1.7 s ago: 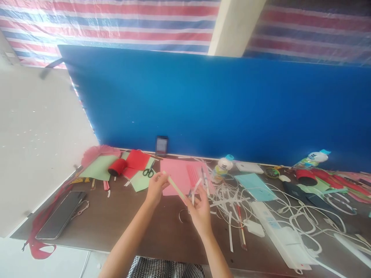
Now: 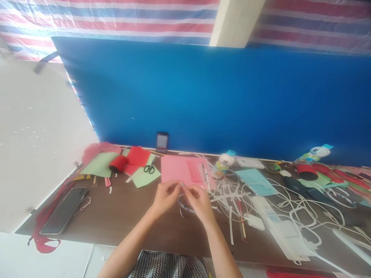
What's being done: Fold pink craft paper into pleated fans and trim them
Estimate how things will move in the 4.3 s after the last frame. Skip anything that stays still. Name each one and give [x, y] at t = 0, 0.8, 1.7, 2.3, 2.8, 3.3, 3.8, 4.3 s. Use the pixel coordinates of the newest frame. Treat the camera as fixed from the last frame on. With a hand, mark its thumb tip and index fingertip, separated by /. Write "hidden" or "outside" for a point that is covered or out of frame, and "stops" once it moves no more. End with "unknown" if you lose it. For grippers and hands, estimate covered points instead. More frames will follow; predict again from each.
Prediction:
pleated pink paper strip: [181, 186] [176, 180] [173, 179] [173, 180] [172, 182] [169, 187] [171, 180] [165, 190]
roll of double-sided tape: [186, 204] [180, 203] [194, 193] [194, 194] [191, 195] [182, 205] [187, 196] [191, 195]
left hand: [180, 185]/[184, 183] [163, 169]/[166, 169] [160, 166]/[161, 166] [159, 167]/[162, 168] [157, 169]/[158, 168] [155, 172]/[156, 171] [148, 173]/[145, 165] [179, 191]/[182, 194]
right hand: [183, 187]/[183, 194] [184, 194]/[184, 184] [197, 196]/[184, 187] [194, 198]/[185, 187] [185, 192]/[182, 186] [180, 192]/[179, 181] [184, 188]/[184, 187] [185, 191]/[183, 190]

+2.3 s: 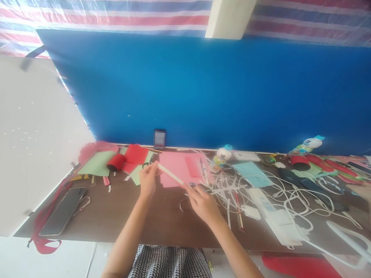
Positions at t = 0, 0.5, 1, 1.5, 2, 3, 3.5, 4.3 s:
pleated pink paper strip: [172, 176] [170, 178] [168, 183] [169, 176] [164, 186] [165, 194] [175, 209] [170, 197]
roll of double-sided tape: [193, 189] [190, 190] [181, 199] [186, 191] [190, 190] [197, 192] [199, 196] [200, 194]
left hand: [157, 164]/[160, 165] [155, 166]/[157, 165] [154, 169]/[154, 168] [146, 171]/[143, 162] [178, 186]/[181, 189] [169, 178]/[170, 182] [183, 188]/[185, 194] [169, 178]/[172, 177]
right hand: [193, 193]/[184, 182] [184, 187]/[181, 182] [179, 187]/[178, 177] [183, 184]/[183, 182] [184, 187]/[182, 185] [207, 183]/[204, 180] [207, 183]/[210, 172] [204, 188]/[203, 199]

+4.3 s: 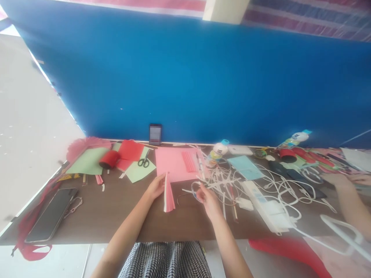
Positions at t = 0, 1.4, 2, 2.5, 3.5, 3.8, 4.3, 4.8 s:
pleated pink paper strip: [168, 193] [176, 179] [170, 181] [170, 182] [169, 182] [170, 181] [176, 176] [176, 179]
roll of double-sided tape: [198, 190] [213, 192] stops
left hand: [166, 174]/[169, 174] [168, 175]/[172, 178] [171, 179]/[174, 180] [170, 180]/[173, 185] [169, 180]/[171, 186] [169, 179]/[173, 182] [162, 173]/[166, 175] [162, 172]/[165, 176]
right hand: [202, 184]/[201, 194] [189, 178]/[189, 176] [173, 179]/[170, 180] [172, 179]/[172, 183] [171, 179]/[169, 182] [174, 177]/[171, 179] [226, 176]/[226, 176] [189, 179]/[187, 175]

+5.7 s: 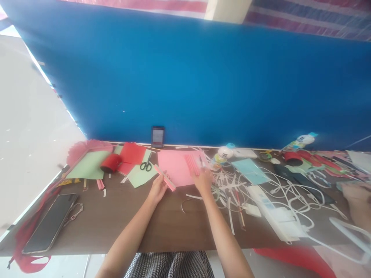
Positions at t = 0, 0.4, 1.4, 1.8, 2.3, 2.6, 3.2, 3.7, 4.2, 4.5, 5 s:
pleated pink paper strip: [166, 178] [167, 180] [172, 188] [170, 187] [170, 195] [172, 196] [173, 200] [173, 199] [174, 201] [175, 202] [175, 204]
pleated pink paper strip: [192, 164] [188, 165] [176, 183] [173, 185] [177, 200] [182, 203] [179, 201] [179, 200] [180, 201] [180, 203] [181, 205]
left hand: [163, 174]/[166, 172] [164, 175]/[168, 173] [170, 180]/[175, 183] [168, 179]/[174, 180] [172, 187]/[178, 189] [175, 186]/[179, 187] [178, 190]/[182, 193] [178, 191]/[181, 193] [179, 192]/[182, 193] [179, 193]/[183, 194] [179, 194]/[184, 196]
right hand: [192, 171]/[197, 170] [193, 175]/[191, 174] [177, 184]/[178, 184] [177, 190]/[176, 189] [187, 183]/[186, 184] [191, 182]/[192, 183] [186, 183]/[187, 183] [186, 181]/[187, 178] stops

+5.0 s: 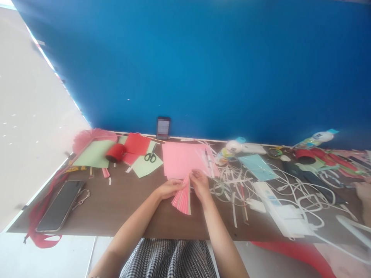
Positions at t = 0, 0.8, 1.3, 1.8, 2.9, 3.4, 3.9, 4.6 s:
pleated pink paper strip: [180, 195] [192, 184] [195, 184] [197, 186] [189, 186] [176, 184] [165, 180] [179, 177]
pleated pink paper strip: [185, 196] [194, 181] [196, 182] [198, 184] [190, 184] [177, 182] [166, 178] [181, 173]
left hand: [185, 185]/[189, 187] [185, 188]/[189, 178] [184, 185]/[188, 185] [190, 186]/[190, 194] [184, 192]/[184, 195] [168, 188]/[168, 190] [153, 174]/[158, 172] [177, 178]/[178, 172]
right hand: [190, 175]/[193, 171] [208, 182]/[211, 179] [207, 185]/[210, 182] [204, 183]/[205, 181] [200, 178]/[197, 175] [187, 179]/[184, 176] [180, 184]/[177, 180] [196, 184]/[194, 181]

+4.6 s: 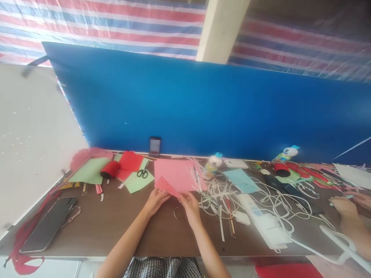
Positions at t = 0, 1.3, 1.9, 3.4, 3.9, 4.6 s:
pleated pink paper strip: [167, 189] [170, 208] [171, 203] [174, 201] stops
pleated pink paper strip: [169, 186] [170, 209] [172, 203] [175, 199] stops
left hand: [165, 190]/[166, 185] [169, 198]/[171, 196] [168, 195]/[170, 194] [171, 205]/[172, 200] [171, 206]/[174, 202] [171, 203]/[172, 200]
right hand: [181, 196]/[180, 193] [174, 210]/[167, 207] [171, 207]/[172, 208] [180, 203]/[180, 202] [181, 203]/[178, 204] [180, 201]/[179, 200]

